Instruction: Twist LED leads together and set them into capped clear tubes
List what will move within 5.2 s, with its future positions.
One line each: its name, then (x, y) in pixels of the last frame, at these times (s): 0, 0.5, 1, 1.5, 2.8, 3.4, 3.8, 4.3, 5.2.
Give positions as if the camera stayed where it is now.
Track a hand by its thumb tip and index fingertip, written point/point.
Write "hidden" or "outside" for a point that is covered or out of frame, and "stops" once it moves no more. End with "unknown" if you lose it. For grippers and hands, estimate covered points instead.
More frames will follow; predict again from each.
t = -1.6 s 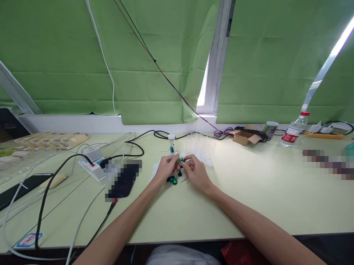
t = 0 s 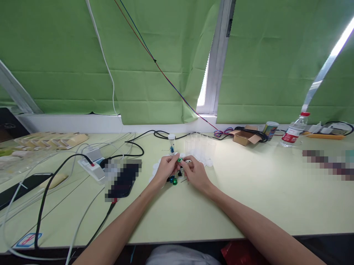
right hand: (183, 162)/(182, 164) (184, 161)/(184, 169) (182, 164)/(184, 161) (184, 161)/(185, 171) (181, 164)/(183, 162) (186, 159)/(185, 172) (182, 163)/(183, 164) (185, 159)/(184, 169) (182, 163)/(184, 162)

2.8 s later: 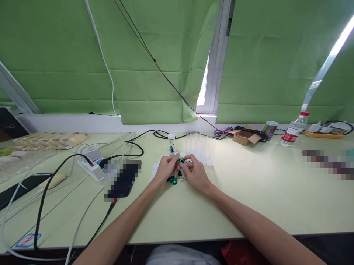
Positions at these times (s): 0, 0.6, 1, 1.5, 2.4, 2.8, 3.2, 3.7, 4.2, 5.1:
right hand: (181, 164)/(183, 161) (185, 159)/(185, 171) (182, 163)/(183, 164) (185, 159)/(184, 169) (182, 163)/(183, 162) (184, 161)/(184, 169) (181, 164)/(184, 162) (186, 159)/(185, 171) (182, 162)/(184, 168) (183, 162)/(185, 170)

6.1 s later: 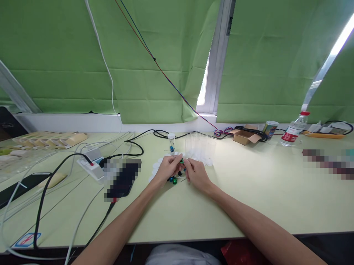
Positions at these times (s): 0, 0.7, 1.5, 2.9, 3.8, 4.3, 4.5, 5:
green LED with wire leads: (182, 161) (182, 161) (180, 157) (183, 158) (182, 158) (173, 149) (174, 149) (180, 157)
clear plastic tube: hidden hidden (189, 145) (188, 147) (189, 154) (185, 156) (186, 158) (186, 163)
left hand: (183, 155)/(182, 169) (183, 155)/(180, 169) (179, 152)/(179, 164) (183, 152)/(185, 162) (182, 152)/(187, 158) (170, 146)/(175, 151) (171, 146)/(177, 150) (178, 151)/(178, 155)
right hand: (185, 160)/(186, 171) (184, 161)/(185, 169) (188, 157)/(186, 164) (191, 159)/(192, 149) (189, 158)/(187, 152) (184, 159)/(187, 151) (183, 162)/(184, 155) (182, 165)/(183, 158)

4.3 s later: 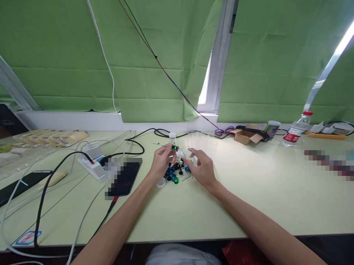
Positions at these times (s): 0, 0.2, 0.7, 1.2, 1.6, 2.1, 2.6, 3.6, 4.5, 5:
green LED with wire leads: (175, 148) (175, 148) (181, 156) (181, 158) (182, 162) (183, 162) (183, 163) (184, 164) hidden hidden
clear plastic tube: (186, 155) (187, 158) (187, 162) stops
left hand: (171, 144)/(176, 150) (173, 145)/(178, 149) (180, 150)/(180, 154) (180, 151)/(179, 155) (178, 152)/(176, 154) (177, 148)/(175, 155) (180, 152)/(173, 159) (180, 151)/(177, 152) (189, 159)/(185, 151) (189, 159)/(186, 155)
right hand: (186, 158)/(188, 151) (184, 161)/(186, 154) (183, 164)/(184, 157) (183, 166)/(184, 162) (182, 166)/(183, 164) (182, 166)/(183, 164) (181, 167)/(183, 163) (181, 166)/(184, 162) (186, 165)/(187, 165) (187, 164)/(187, 165)

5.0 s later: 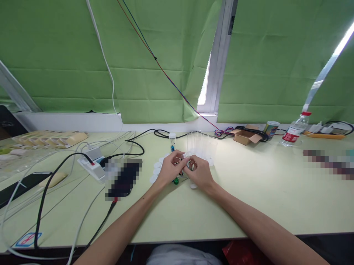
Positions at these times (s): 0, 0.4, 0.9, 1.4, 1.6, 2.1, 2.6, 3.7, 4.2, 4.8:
green LED with wire leads: hidden hidden (183, 168) (166, 159) (166, 159) (167, 159) hidden hidden hidden hidden
clear plastic tube: (186, 162) (186, 164) (182, 165) (165, 157) (166, 158) (167, 158) (168, 157) (180, 158) (183, 162) (183, 162)
white tube cap: (161, 184) (161, 184) (161, 184) (160, 183) (162, 183) (171, 184) (175, 169) (189, 152) (189, 156) (189, 157)
left hand: (189, 160)/(186, 156) (190, 162)/(184, 160) (181, 152)/(177, 153) (158, 140)/(159, 142) (160, 141)/(161, 142) (167, 144)/(163, 144) (172, 147)/(170, 142) (186, 157)/(185, 150) (191, 165)/(192, 159) (192, 166)/(190, 162)
right hand: (187, 165)/(187, 165) (186, 166)/(189, 168) (184, 161)/(183, 159) (171, 191)/(160, 186) (170, 195)/(160, 189) (173, 188)/(166, 185) (177, 173)/(173, 168) (193, 155)/(192, 150) (193, 154)/(188, 154) (192, 154)/(187, 155)

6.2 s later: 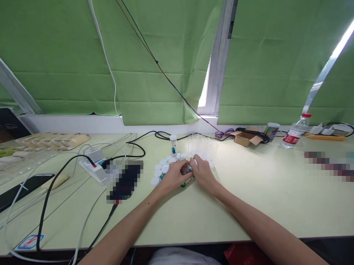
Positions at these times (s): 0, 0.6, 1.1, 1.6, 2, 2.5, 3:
clear plastic tube: (187, 169) (187, 169) (186, 169) (186, 169) (186, 168) (187, 165) (152, 146)
white tube cap: (195, 163) (195, 164) (194, 165) (194, 164) (194, 164) (194, 161) (153, 137)
left hand: (191, 172)/(191, 172) (191, 173)/(189, 174) (189, 175)/(190, 160) (190, 174)/(191, 159) (190, 174)/(191, 158) (191, 171)/(192, 160) (160, 143)/(157, 139)
right hand: (192, 159)/(195, 166) (191, 161)/(194, 167) (189, 164)/(194, 168) (190, 162)/(192, 166) (191, 161)/(193, 167) (191, 159)/(189, 157) (194, 159)/(188, 165)

